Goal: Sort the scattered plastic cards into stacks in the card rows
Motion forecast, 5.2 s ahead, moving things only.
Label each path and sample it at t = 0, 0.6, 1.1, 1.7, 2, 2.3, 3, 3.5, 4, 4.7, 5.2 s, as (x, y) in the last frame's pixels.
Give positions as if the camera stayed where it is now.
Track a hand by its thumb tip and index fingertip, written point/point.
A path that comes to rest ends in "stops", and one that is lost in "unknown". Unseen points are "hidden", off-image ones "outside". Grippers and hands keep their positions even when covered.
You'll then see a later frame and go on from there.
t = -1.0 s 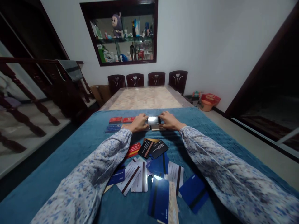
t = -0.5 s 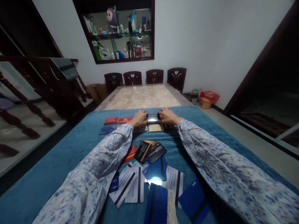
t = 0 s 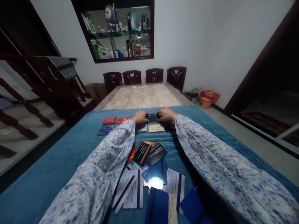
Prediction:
black card with brown stripe: (142, 152) (142, 152) (142, 152) (142, 152) (142, 152) (142, 152) (143, 152) (143, 153) (141, 148) (138, 145) (139, 143)
left hand: (147, 121)/(148, 117) (148, 121)/(148, 118) (148, 122)/(148, 117) (144, 124)/(147, 120) (139, 134)/(142, 129) (137, 143)/(140, 136) (146, 163)/(140, 156) (142, 161)/(139, 160) (132, 152)/(135, 154) (127, 147)/(134, 140) (129, 150)/(134, 141)
right hand: (159, 121)/(156, 116) (159, 120)/(156, 118) (159, 121)/(155, 115) (159, 120)/(156, 119) (157, 127)/(155, 128) (154, 134)/(152, 134) (151, 150)/(143, 147) (151, 149)/(143, 148) (147, 144)/(144, 144) (149, 143)/(143, 137) (149, 146)/(141, 136)

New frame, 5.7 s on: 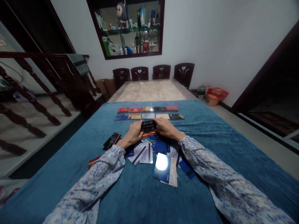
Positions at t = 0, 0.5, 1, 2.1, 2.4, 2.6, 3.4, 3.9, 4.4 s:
black card with brown stripe: (149, 125) (150, 125) (152, 122) (159, 110) (159, 109) stops
left hand: (141, 132)/(145, 122) (143, 131)/(145, 123) (145, 128)/(148, 121) (153, 116)/(154, 112) (153, 114)/(155, 110) (154, 112)/(155, 108) stops
right hand: (155, 130)/(151, 120) (155, 129)/(152, 120) (158, 127)/(154, 119) (164, 116)/(162, 110) (165, 113)/(163, 109) stops

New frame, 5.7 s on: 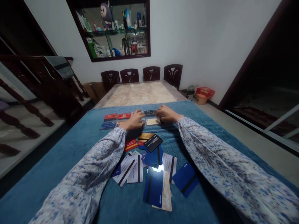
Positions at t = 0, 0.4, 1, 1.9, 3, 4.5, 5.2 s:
black card with white text and dark stripe: (153, 143) (153, 143) (153, 143) (153, 142) (151, 139) (149, 136) (149, 136)
left hand: (143, 122)/(146, 119) (143, 129)/(146, 125) (145, 140)/(148, 138) (151, 151)/(148, 147) (142, 139)/(145, 140) (141, 142)/(144, 132) (142, 143)/(144, 132)
right hand: (158, 117)/(156, 118) (158, 122)/(158, 124) (160, 133)/(155, 132) (162, 142)/(153, 139) (158, 135)/(154, 135) (158, 141)/(151, 131) (159, 140)/(153, 131)

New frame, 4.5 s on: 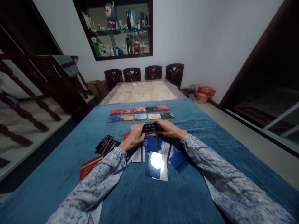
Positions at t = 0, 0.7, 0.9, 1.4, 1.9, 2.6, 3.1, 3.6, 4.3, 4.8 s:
black card with white text and dark stripe: (150, 128) (150, 129) (150, 129) (150, 129) (150, 129) (151, 123) (152, 118) (152, 111) (151, 109) (151, 108)
left hand: (143, 133)/(146, 125) (144, 134)/(146, 126) (144, 134)/(146, 126) (145, 134)/(146, 126) (145, 134)/(145, 129) (145, 129)/(146, 123) (146, 123)/(147, 118) (147, 117)/(147, 113) (147, 112)/(147, 109) (147, 112)/(147, 110)
right hand: (158, 133)/(152, 124) (159, 132)/(154, 125) (159, 132)/(154, 124) (159, 132)/(154, 125) (157, 134)/(155, 128) (158, 128)/(156, 122) (158, 122)/(157, 118) unknown

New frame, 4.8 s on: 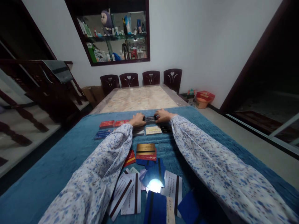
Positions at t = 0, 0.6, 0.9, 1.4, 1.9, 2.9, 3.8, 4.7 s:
left hand: (144, 123)/(145, 120) (144, 123)/(145, 120) (144, 123)/(145, 120) (143, 123)/(144, 118) (139, 127)/(141, 123) (134, 145)/(138, 139) (139, 154)/(142, 152) (139, 156)/(141, 159)
right hand: (156, 122)/(154, 119) (156, 123)/(153, 119) (156, 123)/(153, 119) (156, 122)/(153, 116) (156, 122)/(154, 121) (156, 137)/(155, 138) (154, 152)/(151, 149) (155, 154)/(152, 154)

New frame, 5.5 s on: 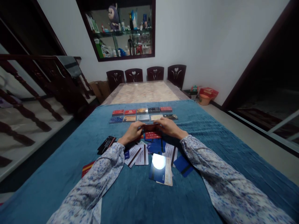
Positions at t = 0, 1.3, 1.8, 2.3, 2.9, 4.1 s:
gold card with black stripe: (149, 126) (150, 125) (150, 126) (149, 127) (146, 122) (142, 111)
left hand: (142, 128)/(147, 127) (143, 131)/(146, 120) (143, 131)/(146, 121) (142, 132)/(145, 126) (139, 127)/(142, 123) (136, 115)/(138, 111)
right hand: (157, 126)/(153, 123) (157, 128)/(153, 120) (157, 130)/(154, 124) (155, 131)/(154, 126) (152, 127)/(153, 124) (147, 114)/(147, 112)

